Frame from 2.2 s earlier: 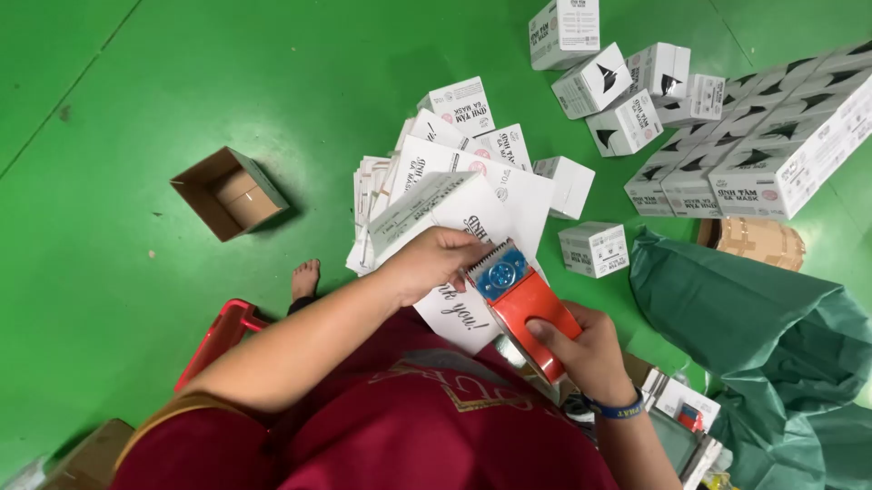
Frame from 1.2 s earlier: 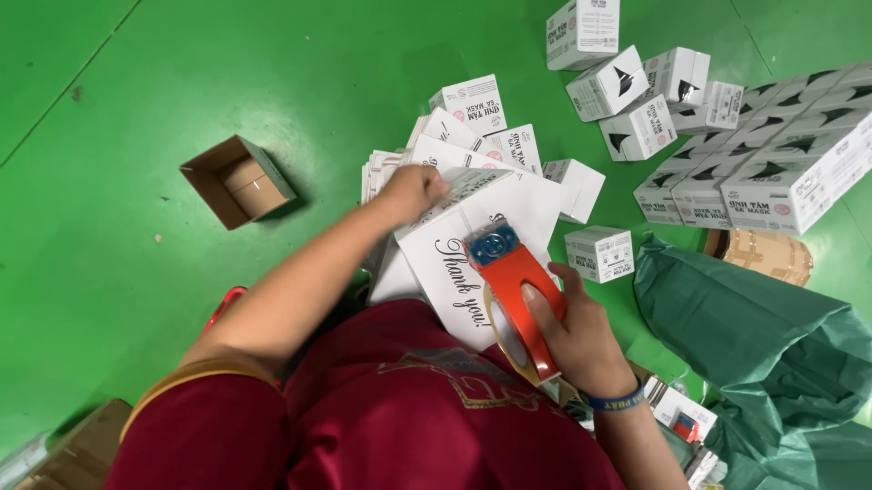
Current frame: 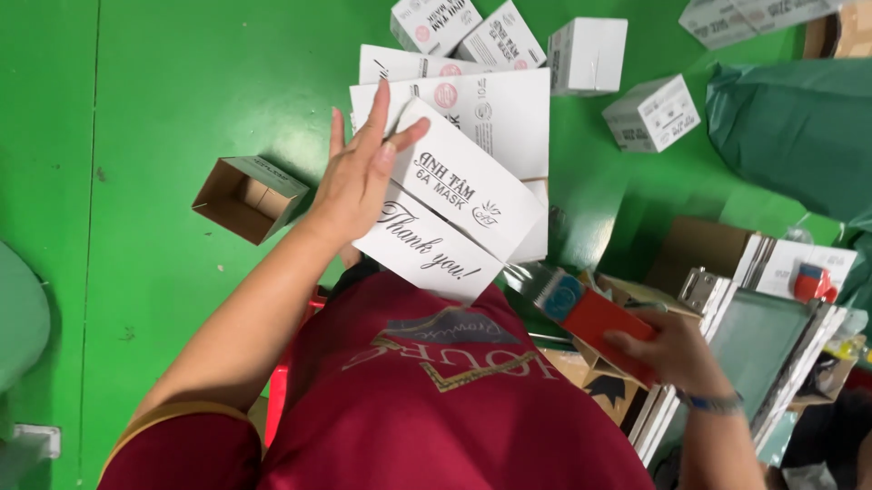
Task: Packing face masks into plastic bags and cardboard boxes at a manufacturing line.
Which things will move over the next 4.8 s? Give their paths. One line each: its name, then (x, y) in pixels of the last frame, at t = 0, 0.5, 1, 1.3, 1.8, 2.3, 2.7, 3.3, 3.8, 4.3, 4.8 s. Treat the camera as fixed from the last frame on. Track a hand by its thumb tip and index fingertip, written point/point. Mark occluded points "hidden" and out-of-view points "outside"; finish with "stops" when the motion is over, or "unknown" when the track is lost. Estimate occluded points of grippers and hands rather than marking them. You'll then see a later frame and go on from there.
orange tape dispenser: (599, 324) (610, 293) (663, 146) stops
white printed cardboard box: (447, 204) (457, 206) (457, 204) (466, 187) (467, 212) (521, 190) (503, 194) (502, 191) (491, 230) hidden hidden
stack of black masks: hidden hidden hidden hidden hidden hidden hidden hidden (791, 442) (791, 442) (817, 463)
left hand: (387, 143)/(376, 80) (402, 157)/(401, 98) (419, 136)/(406, 77) (413, 92)/(434, 117) (379, 168)/(382, 130) (430, 169)/(439, 165) (492, 232)/(482, 157) (501, 253)/(501, 226) (524, 317)/(535, 290) (678, 449)/(683, 430) (789, 455)/(807, 417)
right hand: (602, 335)/(616, 324) (578, 259)/(557, 264) (605, 207)/(609, 177) (589, 216)/(571, 167) (644, 265)/(631, 215) (616, 188)/(641, 142) (582, 203)/(599, 165) (583, 175)/(583, 156) (543, 354)/(536, 348) outside (772, 459)/(796, 471)

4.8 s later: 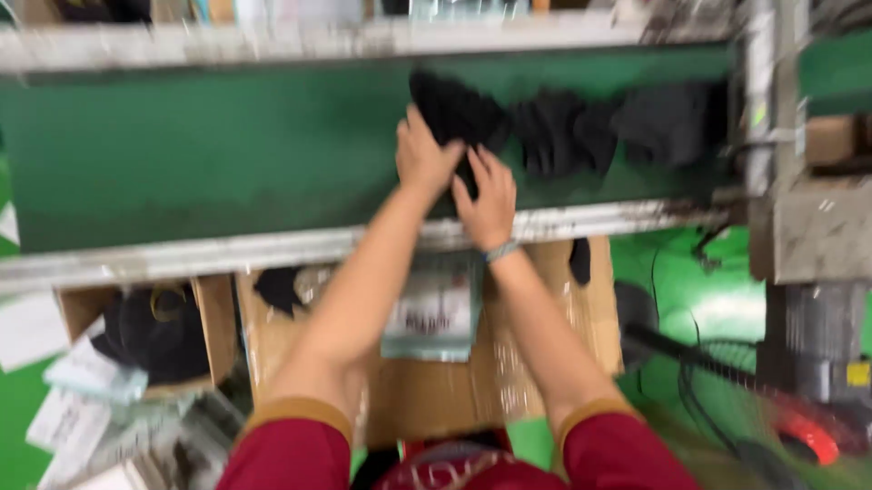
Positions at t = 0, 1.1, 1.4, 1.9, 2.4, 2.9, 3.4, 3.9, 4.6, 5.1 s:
stack of black masks: (459, 120) (442, 376) (460, 350) (414, 473) (452, 417) (453, 457) (430, 419) outside outside outside
light blue plastic mask bag: (432, 310) (432, 310) (432, 310) (456, 252) (455, 299) (494, 358) (479, 411) outside outside outside
left hand: (462, 139)/(408, 103) (410, 358)/(413, 340) (437, 432)/(394, 347) outside/(383, 433) (452, 426)/(440, 362) (443, 482)/(428, 434) (429, 455)/(417, 427) outside outside outside
right hand: (455, 180)/(472, 150) (448, 365)/(431, 327) (453, 385)/(443, 341) (458, 316)/(467, 311) (446, 352)/(446, 338) (518, 412)/(497, 401) outside outside outside outside

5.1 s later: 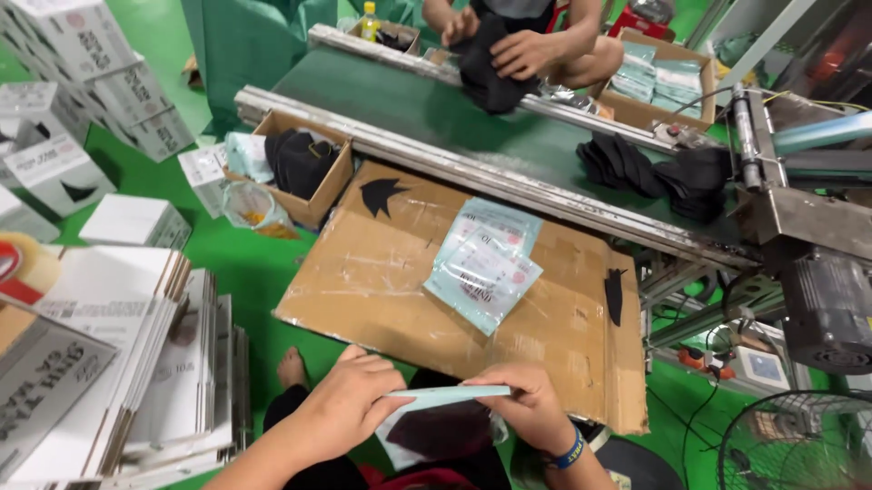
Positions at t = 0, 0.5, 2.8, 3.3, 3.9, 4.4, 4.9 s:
stack of black masks: (440, 429) (420, 371) (365, 191) stops
light blue plastic mask bag: (440, 422) (419, 368) (367, 189) stops
stack of black masks: (620, 163) (620, 163) (620, 163) (620, 163) (620, 163) (531, 45) (465, 203)
left hand: (408, 403)/(394, 399) (404, 357)/(399, 351) unknown
right hand: (485, 396)/(475, 384) (439, 362)/(429, 352) unknown

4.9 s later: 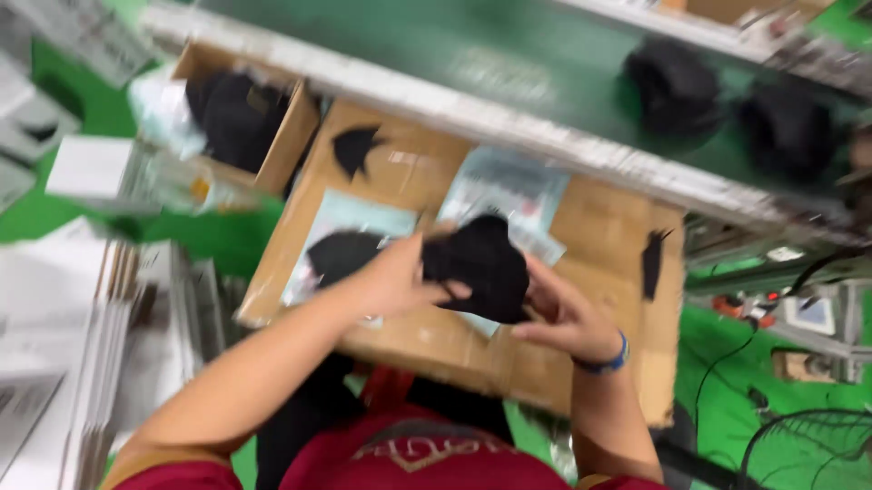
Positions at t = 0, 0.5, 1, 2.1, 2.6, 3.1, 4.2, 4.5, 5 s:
stack of black masks: (480, 268) (431, 378) (420, 355) (443, 420) (408, 388) (406, 459) outside (342, 292) (342, 292)
light blue plastic mask bag: (511, 238) (511, 238) (511, 238) (488, 305) (509, 378) (391, 475) outside (344, 282) (344, 282)
stack of black masks: (673, 88) (673, 88) (673, 88) (673, 88) (673, 88) (673, 88) (673, 88) (673, 88) (539, 104)
left hand: (460, 303)/(468, 249) (422, 382)/(426, 338) (407, 344)/(419, 317) (450, 414)/(460, 381) (423, 360)/(424, 338) (431, 420)/(454, 419) (395, 414)/(387, 405) (385, 218)/(392, 187) (518, 77)/(483, 86)
right hand: (516, 318)/(512, 246) (440, 394)/(466, 340) (431, 363)/(438, 328) (483, 328)/(487, 306) (469, 356)/(463, 338) outside/(381, 462) (482, 392)/(482, 391) (482, 211)/(503, 182) (520, 143)/(563, 116)

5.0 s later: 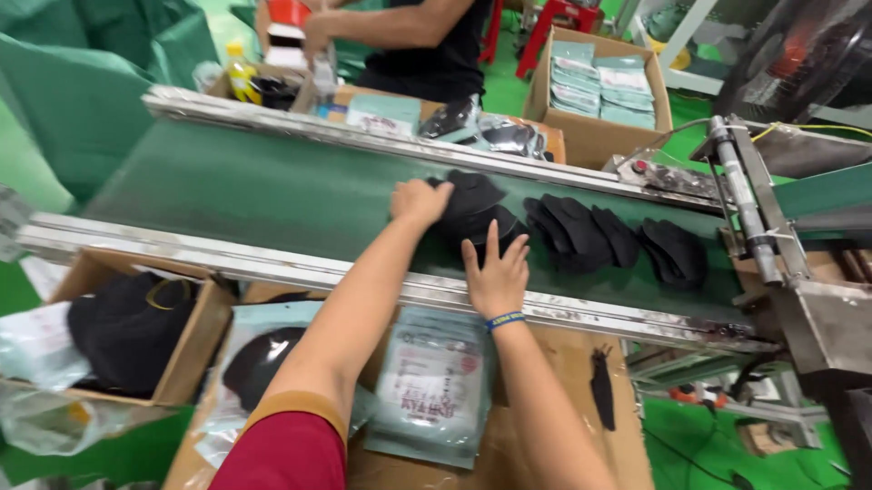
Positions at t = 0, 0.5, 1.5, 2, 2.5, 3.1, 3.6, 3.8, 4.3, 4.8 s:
stack of black masks: (474, 214) (491, 224) outside (417, 486) outside outside (431, 485) (469, 475) outside outside
light blue plastic mask bag: (432, 388) (432, 388) (432, 388) (432, 388) (432, 388) (432, 388) (432, 388) (432, 388) (464, 380) (469, 406)
left hand: (454, 189)/(426, 198) (481, 222)/(458, 213) outside/(332, 487) (417, 455)/(423, 422) (421, 484)/(419, 428) outside/(419, 424) (438, 488)/(429, 436) outside/(423, 455) outside/(435, 440) outside/(471, 477)
right hand: (465, 246)/(498, 219) (465, 244)/(487, 240) (520, 230)/(546, 212) (444, 450)/(461, 435) outside/(451, 421) outside/(454, 425) outside/(451, 437) outside/(462, 452) (477, 424)/(486, 421) (474, 417)/(465, 400)

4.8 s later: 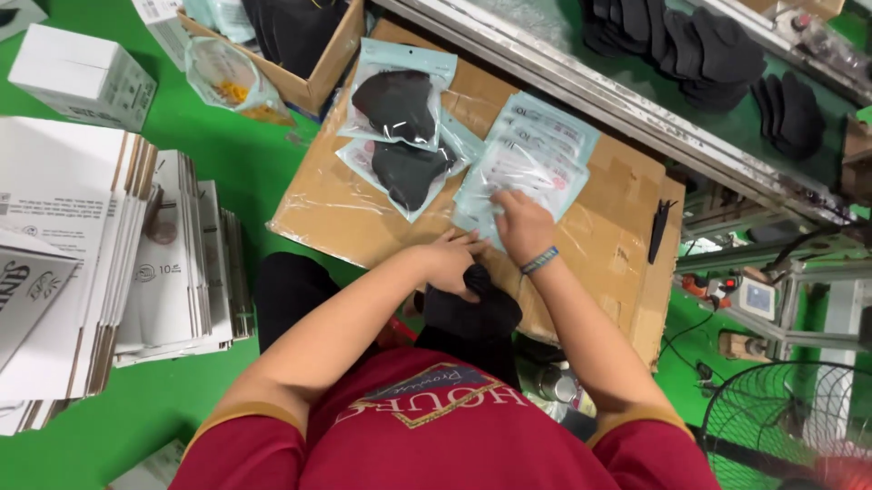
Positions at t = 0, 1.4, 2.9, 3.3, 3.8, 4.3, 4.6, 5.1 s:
stack of black masks: (471, 310) (471, 355) (388, 39) stops
light blue plastic mask bag: (522, 191) (466, 347) (392, 28) stops
stack of black masks: (624, 24) (624, 24) outside outside (532, 149) (507, 204) (523, 182) (523, 217)
left hand: (472, 306)/(476, 278) (455, 334)/(454, 317) outside outside (497, 200)/(484, 95) (491, 250)/(485, 173) (507, 219)/(504, 183) (505, 251)/(496, 229)
right hand: (502, 220)/(499, 202) (484, 313)/(481, 298) outside outside (524, 215)/(521, 162) (484, 242)/(493, 203) (499, 236)/(502, 209) (527, 211)/(497, 204)

